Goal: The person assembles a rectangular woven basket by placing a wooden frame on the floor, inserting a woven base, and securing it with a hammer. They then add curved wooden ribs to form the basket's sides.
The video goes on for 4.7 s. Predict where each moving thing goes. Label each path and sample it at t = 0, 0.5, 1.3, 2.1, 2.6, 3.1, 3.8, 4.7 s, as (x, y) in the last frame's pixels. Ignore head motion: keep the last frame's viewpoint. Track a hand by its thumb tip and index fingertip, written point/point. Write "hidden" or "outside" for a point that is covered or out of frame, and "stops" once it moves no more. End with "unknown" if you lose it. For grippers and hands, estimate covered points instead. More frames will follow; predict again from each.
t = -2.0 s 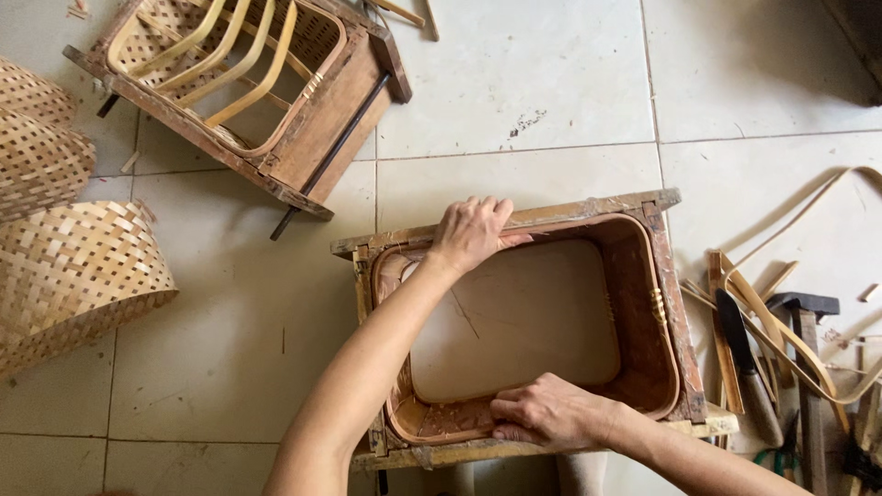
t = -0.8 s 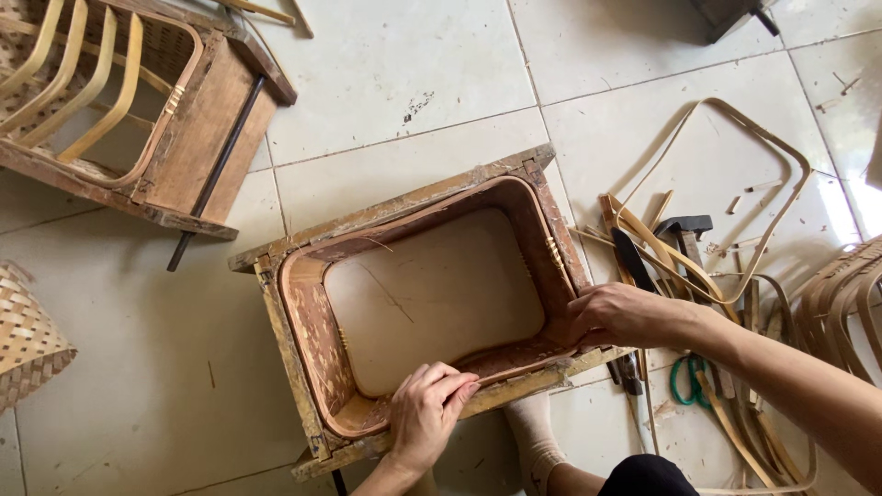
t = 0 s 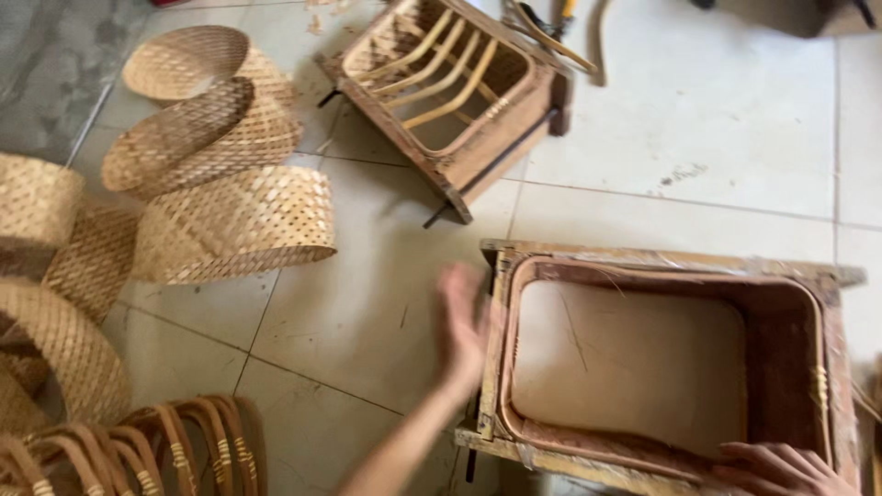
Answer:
woven bamboo band loop: (237, 225) (269, 234) (700, 444) (756, 478) (748, 466) (742, 372) (719, 423) (699, 387)
left hand: (484, 312)/(461, 279) (265, 231)/(266, 241) (492, 430)/(539, 419) (608, 404)/(619, 405) (618, 356)/(635, 337) (532, 374)/(488, 284) (457, 369)/(474, 315) (543, 332)/(532, 320)
right hand: outside/(713, 453) (739, 453)/(717, 417) (876, 488)/(871, 409) (679, 361)/(655, 336) (675, 424)/(660, 372) (713, 310)/(676, 293) (701, 392)/(651, 372) (663, 371)/(645, 353)

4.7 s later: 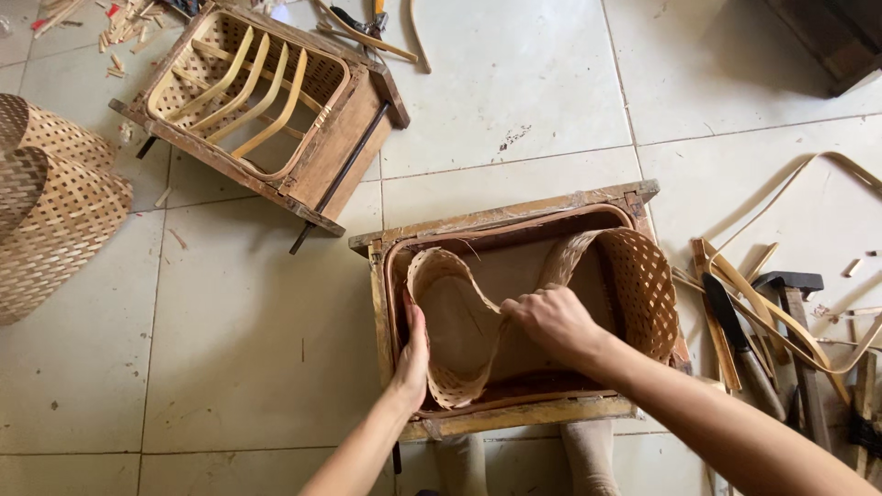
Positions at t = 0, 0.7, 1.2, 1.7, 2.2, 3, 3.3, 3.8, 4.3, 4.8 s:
woven bamboo band loop: (535, 314) (536, 307) (530, 317) (522, 313) (510, 313) (509, 309) (519, 309) (515, 312) (522, 305) (516, 312)
left hand: (416, 310)/(413, 301) (415, 296)/(407, 298) (480, 344)/(458, 283) (488, 317)/(487, 313) (506, 329)/(501, 323) (428, 271)/(402, 218) (396, 260)/(389, 221) (435, 451)/(428, 399) (520, 395)/(515, 379) (509, 361)/(511, 356)
right hand: (528, 307)/(512, 296) (517, 300)/(513, 293) (506, 315)/(500, 302) (647, 286)/(662, 245) (628, 314)/(622, 289) (580, 302)/(572, 259) (485, 274)/(483, 261) (503, 325)/(492, 306) (540, 389)/(531, 385) (541, 392)/(525, 377)

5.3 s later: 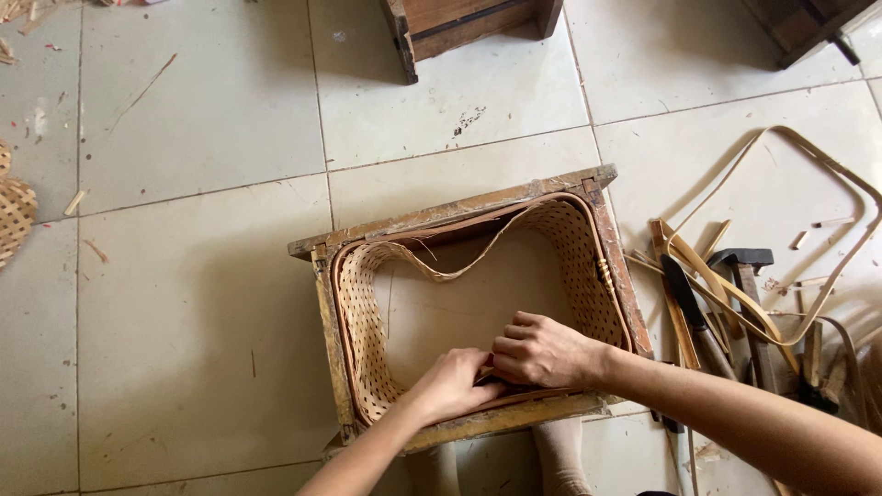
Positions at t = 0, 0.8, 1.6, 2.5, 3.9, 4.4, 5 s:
left hand: (492, 386)/(488, 373) (493, 336)/(482, 279) (474, 248)/(443, 203) (471, 246)/(445, 203) (468, 230)/(442, 207) (501, 336)/(469, 266) (509, 427)/(514, 387)
right hand: (499, 371)/(496, 356) (596, 398)/(566, 344) (409, 466)/(392, 393) (472, 228)/(464, 212) (428, 271)/(426, 266) (454, 313)/(440, 306) (483, 397)/(467, 391)

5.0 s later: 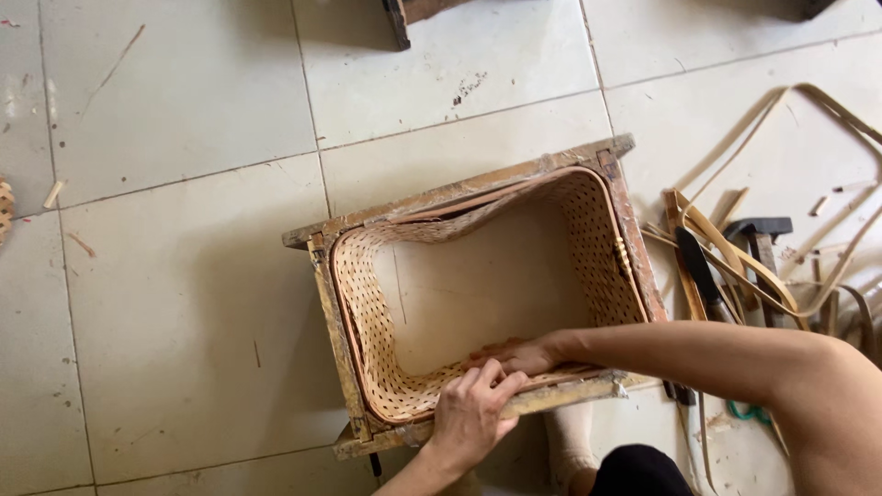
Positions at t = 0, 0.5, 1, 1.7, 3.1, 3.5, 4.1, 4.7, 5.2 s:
woven bamboo band loop: (485, 296) (484, 316) stops
thin rectangular bamboo hoop: (786, 200) (786, 200) outside (527, 280) (480, 279) (491, 282) (485, 291) (483, 287) (473, 306)
left hand: (513, 418)/(518, 379) (499, 423)/(500, 368) (488, 358)/(485, 322) (541, 361)/(546, 350) (483, 342)/(497, 335) (430, 253)/(429, 225) (445, 242)/(439, 252) (445, 224)/(443, 227) (429, 318)/(437, 290)
right hand: (486, 387)/(469, 379) (655, 231)/(650, 219) outside (606, 189)/(594, 173) (603, 197)/(588, 190) (605, 258)/(588, 233) (586, 278)/(570, 239) (564, 279)/(549, 248) (486, 360)/(486, 362)

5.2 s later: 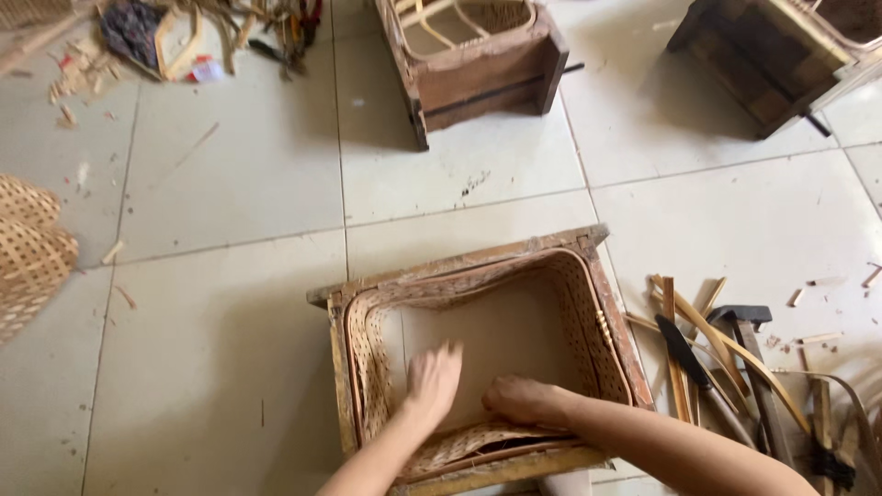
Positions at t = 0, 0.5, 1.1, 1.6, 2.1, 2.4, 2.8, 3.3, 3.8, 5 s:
left hand: (438, 369)/(448, 343) (414, 417)/(409, 414) (410, 417)/(405, 403) (420, 412)/(414, 407) (440, 423)/(461, 418) (447, 441)/(483, 431) (419, 354)/(383, 320) (425, 366)/(387, 325) (447, 319)/(403, 277) (457, 276)/(456, 265)
right hand: (491, 411)/(491, 413) (498, 411)/(482, 406) (499, 415)/(480, 406) (490, 395)/(485, 381) (496, 413)/(489, 414) (507, 426)/(497, 437) (477, 282)/(463, 290) (480, 290)/(467, 298) (477, 296)/(464, 312) (484, 271)/(479, 255)

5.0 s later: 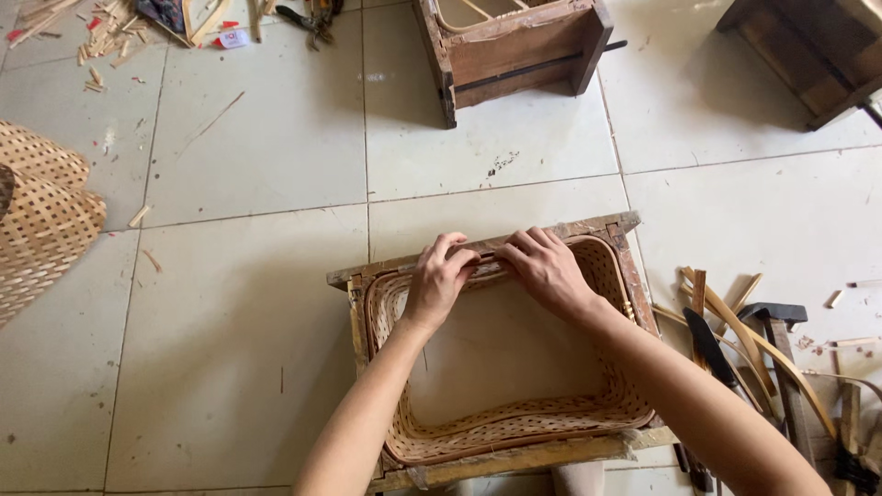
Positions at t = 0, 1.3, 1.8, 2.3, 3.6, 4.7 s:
black-bladed knife with wooden handle: (717, 361) (717, 361) (717, 361) (704, 351) (694, 441) (559, 452)
left hand: (473, 267)/(473, 256) (502, 395)/(500, 394) (493, 446)/(496, 430) (528, 436)/(530, 423) (519, 437)/(518, 428) (412, 485)/(413, 444)
right hand: (502, 263)/(498, 247) (529, 432)/(517, 420) (643, 353)/(635, 345) (689, 342)/(701, 329) (573, 443)/(553, 410) (459, 467)/(443, 445)

